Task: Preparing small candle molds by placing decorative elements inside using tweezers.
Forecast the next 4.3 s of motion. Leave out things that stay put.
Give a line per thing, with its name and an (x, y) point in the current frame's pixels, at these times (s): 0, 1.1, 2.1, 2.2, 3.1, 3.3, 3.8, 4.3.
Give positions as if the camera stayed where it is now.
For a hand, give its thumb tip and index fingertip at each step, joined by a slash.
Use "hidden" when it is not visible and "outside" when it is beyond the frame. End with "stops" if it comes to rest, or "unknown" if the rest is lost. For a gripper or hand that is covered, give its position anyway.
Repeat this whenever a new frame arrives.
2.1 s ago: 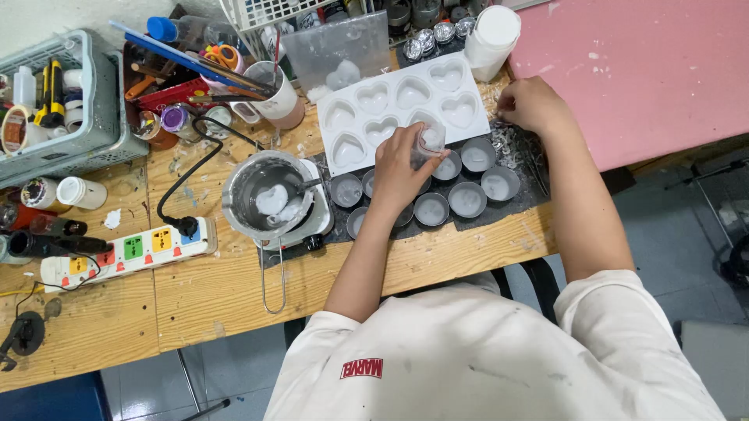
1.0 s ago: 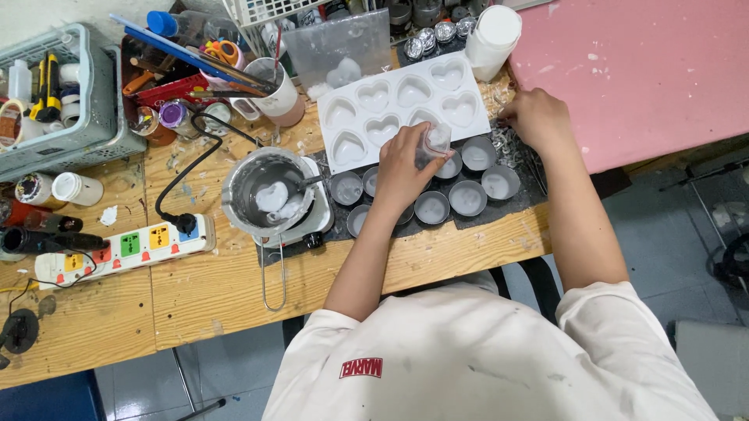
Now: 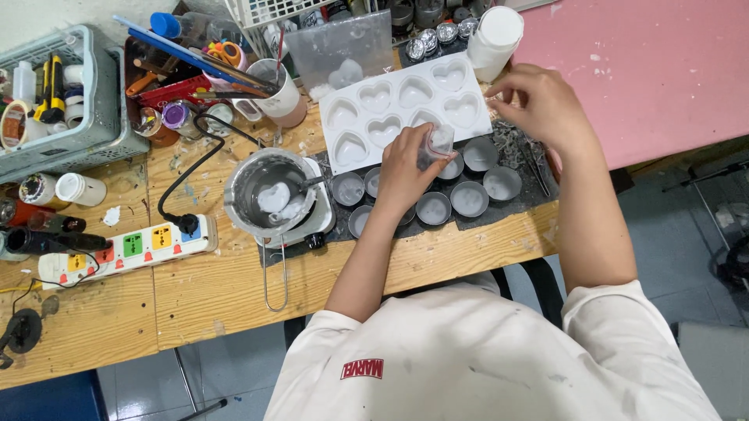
right hand: (493, 108)/(493, 96) (480, 130)/(479, 119) (503, 109)/(509, 95) (490, 108)/(497, 94) (510, 104)/(509, 97) (505, 107)/(509, 101) (506, 105)/(511, 98) (457, 135)/(457, 128)

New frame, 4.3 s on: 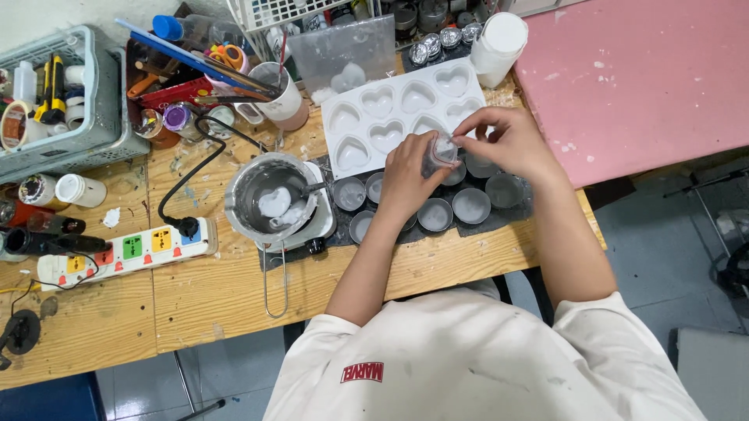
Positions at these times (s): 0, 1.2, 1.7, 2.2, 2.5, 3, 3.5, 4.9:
small clear zip bag of beads: (441, 153) (444, 154) (443, 155) (443, 155) (442, 154) (436, 156) (443, 164) (515, 95)
left hand: (452, 170)/(436, 134) (456, 171)/(437, 135) (455, 172)/(438, 137) (455, 171)/(437, 136) (451, 171)/(436, 135) (447, 169)/(435, 131) (463, 175)/(454, 143) (509, 72)/(510, 65)
right hand: (459, 142)/(459, 135) (472, 127)/(474, 116) (536, 101)/(538, 87) (536, 118)/(538, 117) (506, 116)/(512, 107) (443, 154)/(439, 140) (462, 157)/(459, 151) (535, 77)/(538, 72)

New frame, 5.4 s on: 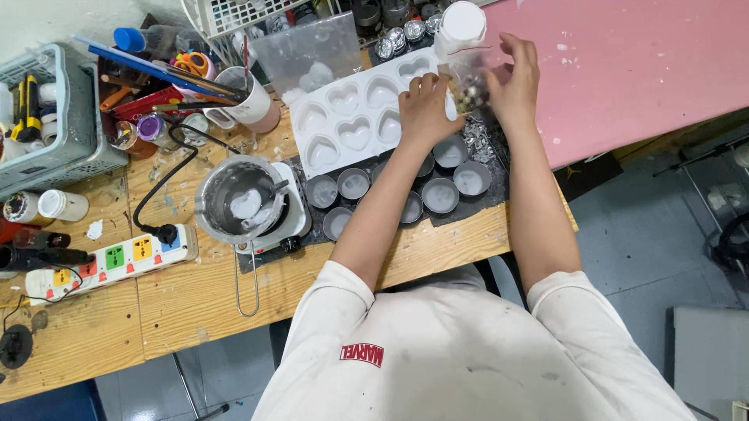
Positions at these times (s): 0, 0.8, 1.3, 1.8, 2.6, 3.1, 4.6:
small clear zip bag of beads: (469, 82) (470, 84) (473, 85) (472, 83) (439, 98) (401, 137) (398, 156)
left hand: (459, 121)/(446, 79) (460, 78)/(448, 63) (458, 65)/(442, 58) (454, 59)/(452, 58) (421, 67)/(423, 62) (396, 109)/(361, 109) (407, 166)/(384, 153)
right hand: (485, 69)/(501, 36) (467, 128)/(474, 122) (466, 126)/(476, 126) (465, 126)/(476, 123) (482, 97)/(484, 91) (411, 136)/(408, 131) (413, 141)/(411, 139)

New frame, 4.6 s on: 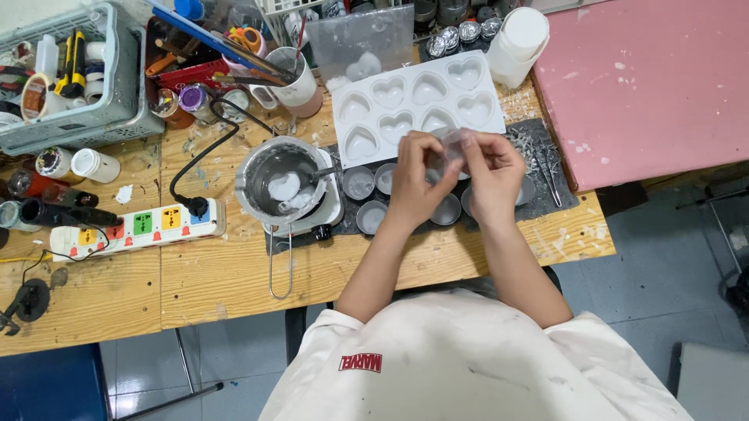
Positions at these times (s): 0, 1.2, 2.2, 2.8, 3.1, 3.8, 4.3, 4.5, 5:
small clear zip bag of beads: (451, 153) (454, 160) (451, 153) (447, 149) (444, 156) (440, 162) stops
left hand: (459, 165)/(437, 148) (472, 172)/(451, 127) (464, 168)/(444, 122) (458, 165)/(437, 119) (463, 171)/(439, 115) (435, 149)/(435, 146) (436, 149)/(436, 146) (437, 150)/(436, 145) (433, 153)/(437, 152)
right hand: (468, 140)/(466, 138) (522, 134)/(527, 128) (520, 131)/(524, 126) (459, 136)/(454, 120) (462, 143)/(460, 131) (454, 154)/(456, 150) (449, 154)/(452, 151) (449, 154)/(451, 155) (457, 155)/(455, 151)

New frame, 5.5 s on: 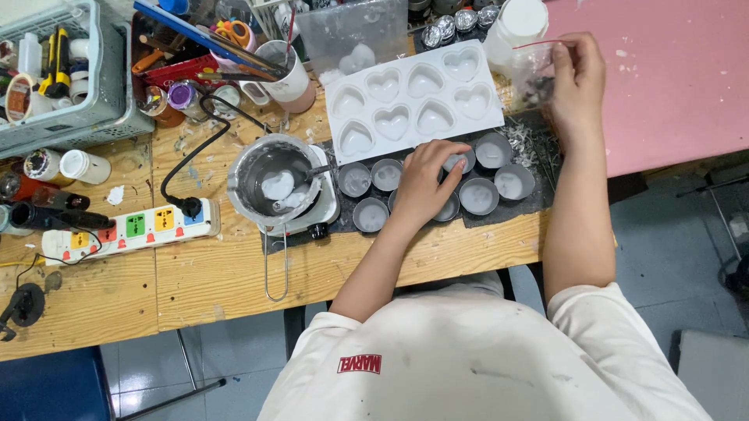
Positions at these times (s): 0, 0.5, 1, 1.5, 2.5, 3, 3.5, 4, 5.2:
small clear zip bag of beads: (535, 74) (513, 73) stops
small round gray candle cup: (371, 215) (371, 215) (371, 215) (359, 214) (319, 236) (251, 161) (255, 167) stops
small round gray candle cup: (399, 203) (399, 203) (399, 203) (402, 201) (392, 202) (396, 200) (397, 201) (369, 202) hidden
left hand: (463, 166)/(466, 149) (465, 195)/(461, 167) (378, 233)/(375, 210) (371, 237)/(371, 221) (309, 272)/(312, 260) (252, 188)/(251, 179) (233, 191)/(236, 175) (364, 237)/(366, 215) (381, 194)/(373, 177)
right hand: (564, 46)/(558, 47) (527, 87)/(546, 58) (414, 227)/(414, 197) (406, 224)/(410, 217) (402, 224)/(402, 214) (399, 224)/(400, 217) (398, 223)/(400, 218) (390, 224)/(387, 217) (399, 191)/(400, 178)

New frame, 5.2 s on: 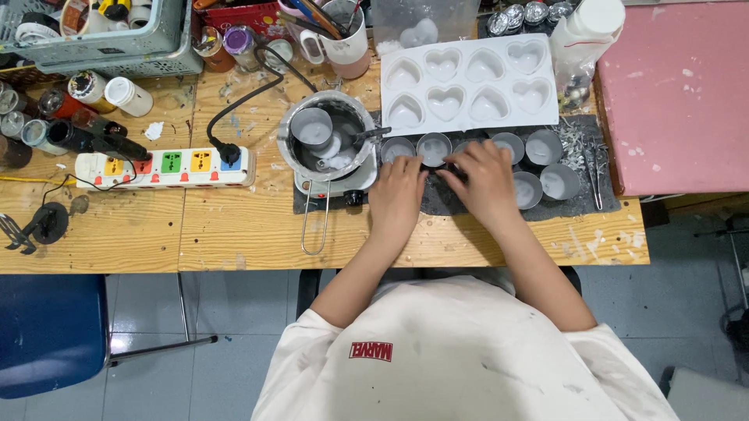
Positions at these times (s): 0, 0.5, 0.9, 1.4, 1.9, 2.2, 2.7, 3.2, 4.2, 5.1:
small round gray candle cup: hidden (471, 187) (436, 191) stops
left hand: (424, 176)/(418, 158) (408, 211)/(410, 199) (415, 205)/(409, 185) (441, 167)/(436, 138) (436, 169)/(436, 156) (440, 168)/(440, 154) (434, 128)/(419, 106) (412, 93)/(385, 76) (432, 139)/(419, 133) (432, 141)/(417, 126)
right hand: (443, 176)/(447, 163) (464, 210)/(467, 205) (436, 215)/(439, 205) (465, 173)/(464, 166) (497, 167)/(506, 154) (488, 161)/(492, 159) (521, 159)/(529, 147) (438, 119)/(430, 91) (407, 98)/(406, 93) (407, 108)/(408, 101)

